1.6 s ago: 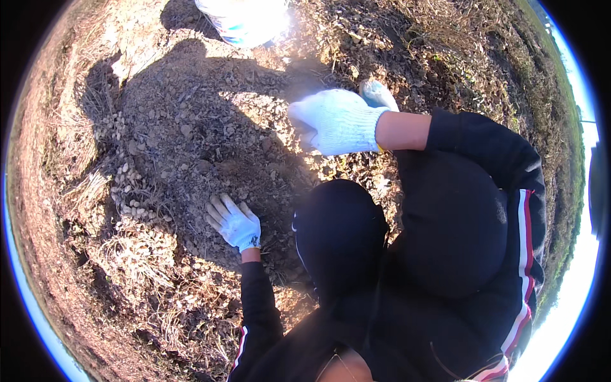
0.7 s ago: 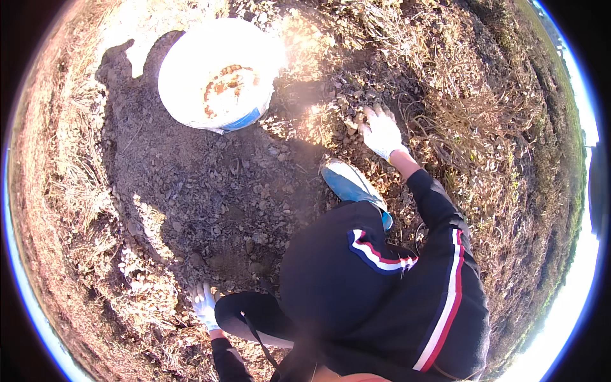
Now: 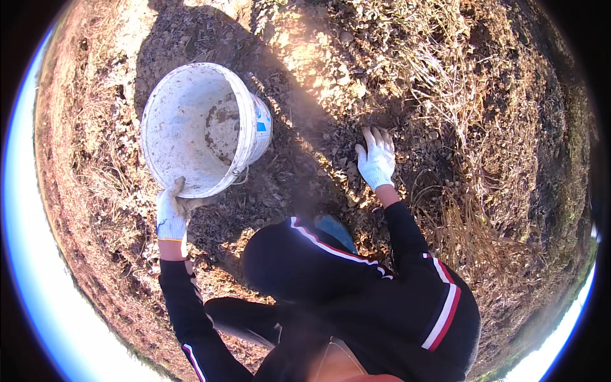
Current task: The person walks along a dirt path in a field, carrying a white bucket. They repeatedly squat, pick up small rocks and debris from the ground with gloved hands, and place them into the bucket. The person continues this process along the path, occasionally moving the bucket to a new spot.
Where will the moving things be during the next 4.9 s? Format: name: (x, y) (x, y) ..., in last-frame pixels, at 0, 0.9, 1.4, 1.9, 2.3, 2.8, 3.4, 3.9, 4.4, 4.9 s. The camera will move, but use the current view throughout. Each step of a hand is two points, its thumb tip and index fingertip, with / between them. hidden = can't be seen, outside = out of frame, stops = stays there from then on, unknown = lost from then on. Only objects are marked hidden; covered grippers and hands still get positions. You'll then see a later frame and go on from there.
white plastic bucket with blue label: (205, 129) (201, 44) stops
left hand: (180, 175)/(183, 168) (317, 186)/(311, 165) (302, 185)/(299, 168) (302, 183)/(295, 167) (334, 196)/(338, 175) (286, 158)/(287, 150) (317, 168)/(317, 158) (320, 170)/(320, 161) (327, 168)/(325, 161) (323, 151)/(313, 129)
right hand: (360, 146)/(368, 127) (364, 150)/(373, 130) (359, 206)/(369, 185) (357, 191)/(355, 184) (371, 201)/(383, 182) (369, 204)/(369, 195) (362, 215)/(367, 210) (352, 138)/(360, 126) (360, 141)/(366, 135) (367, 138)/(373, 132)

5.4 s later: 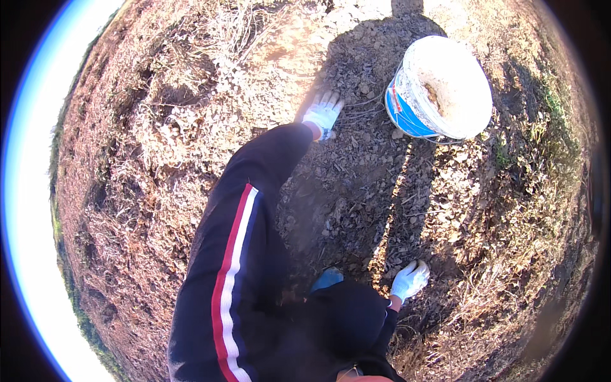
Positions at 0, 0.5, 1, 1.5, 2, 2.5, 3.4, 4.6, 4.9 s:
left hand: (333, 131)/(344, 107) (321, 148)/(325, 145) (324, 211)/(327, 204) (325, 136)/(322, 120) (316, 143)/(312, 132) (308, 116)/(306, 114) (310, 121)/(309, 120) (316, 129)/(315, 129) (320, 128)/(323, 127)
right hand: (416, 263)/(420, 263) (417, 264)/(421, 263) (419, 263)/(424, 262) (418, 262)/(423, 261) (418, 263)/(423, 262) (418, 264)/(422, 264) (417, 263)/(421, 263) (340, 134)/(337, 127) (338, 135)/(336, 131)

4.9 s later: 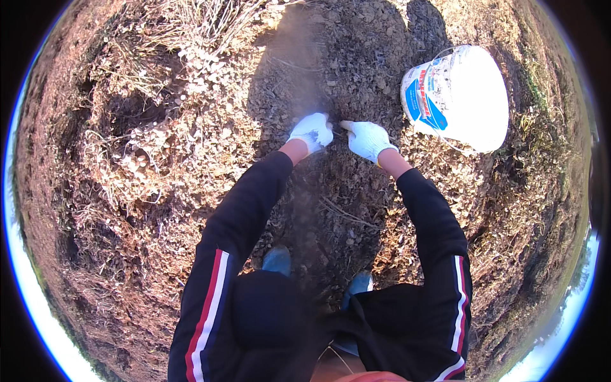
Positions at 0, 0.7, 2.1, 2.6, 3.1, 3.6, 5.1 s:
left hand: (328, 126)/(327, 123) (310, 140)/(304, 136) (310, 138)/(305, 133) (313, 137)/(307, 131) (323, 156)/(321, 145) (312, 165)/(315, 142) (281, 190)/(278, 181)
right hand: (351, 133)/(343, 127) (343, 126)/(340, 111) (318, 136)/(323, 117) (392, 123)/(392, 117) (472, 102)/(480, 91) (352, 142)/(347, 123) (338, 188)/(338, 179)

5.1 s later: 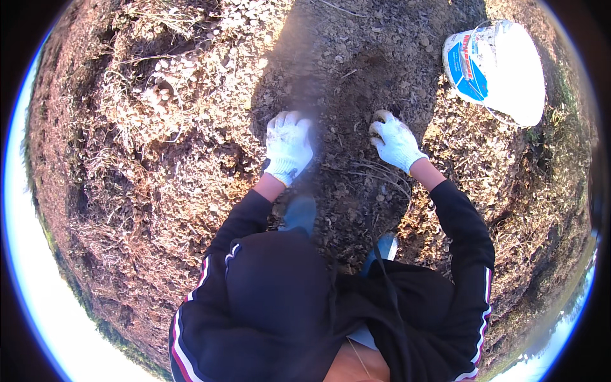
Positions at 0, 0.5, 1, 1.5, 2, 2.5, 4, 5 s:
left hand: (314, 133)/(313, 122) (333, 132)/(332, 124) (318, 118)/(320, 110) (333, 112)/(332, 105) (370, 92)/(368, 88) (381, 88)/(381, 65) (278, 83)/(255, 65) (289, 97)/(287, 83)
right hand: (374, 138)/(374, 130) (367, 138)/(366, 131) (337, 132)/(336, 113) (489, 75)/(491, 71) (469, 86)/(472, 72) (428, 102)/(426, 90) (403, 123)/(399, 112) (406, 151)/(407, 141)

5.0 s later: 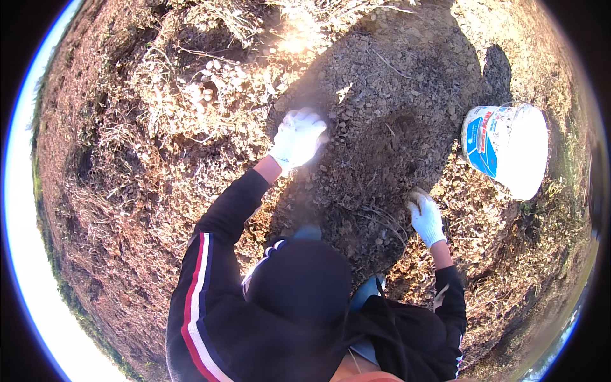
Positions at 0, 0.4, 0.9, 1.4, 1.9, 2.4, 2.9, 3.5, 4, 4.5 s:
white plastic bucket with blue label: (506, 148) (506, 148) (506, 148) (508, 139) (557, 125) (542, 101) (551, 119) stops
left hand: (321, 134)/(324, 121) (330, 97)/(329, 89) (332, 94)/(336, 82) (352, 97)/(355, 92) (413, 93)/(412, 85) (416, 102)/(404, 95) (442, 91)/(430, 84) (472, 105)/(469, 98) (474, 143)/(475, 140) (473, 147)/(465, 145)
right hand: (410, 204)/(413, 195) (382, 220)/(385, 214) (393, 187)/(406, 182) (505, 165)/(533, 161) (553, 140)/(562, 132) (521, 101)/(527, 97) (474, 91)/(476, 84) (482, 112)/(479, 119) (487, 141)/(471, 145) (507, 165)/(509, 163)

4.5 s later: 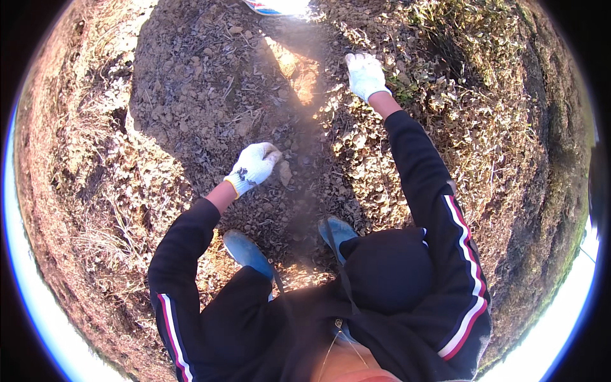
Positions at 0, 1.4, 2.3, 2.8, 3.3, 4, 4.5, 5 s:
left hand: (280, 154)/(277, 156) (286, 141)/(289, 144) (288, 144)/(289, 147) (287, 152)/(295, 147) (296, 150)/(302, 147) (371, 146)/(370, 133) (357, 162)/(351, 157) (370, 143)/(362, 140)
right hand: (350, 71)/(350, 63) (383, 125)/(386, 120) (360, 139)/(361, 119) (406, 112)/(410, 102) (391, 121)/(393, 114) (383, 140)/(384, 130) (383, 165)/(382, 159) (382, 149)/(383, 142)

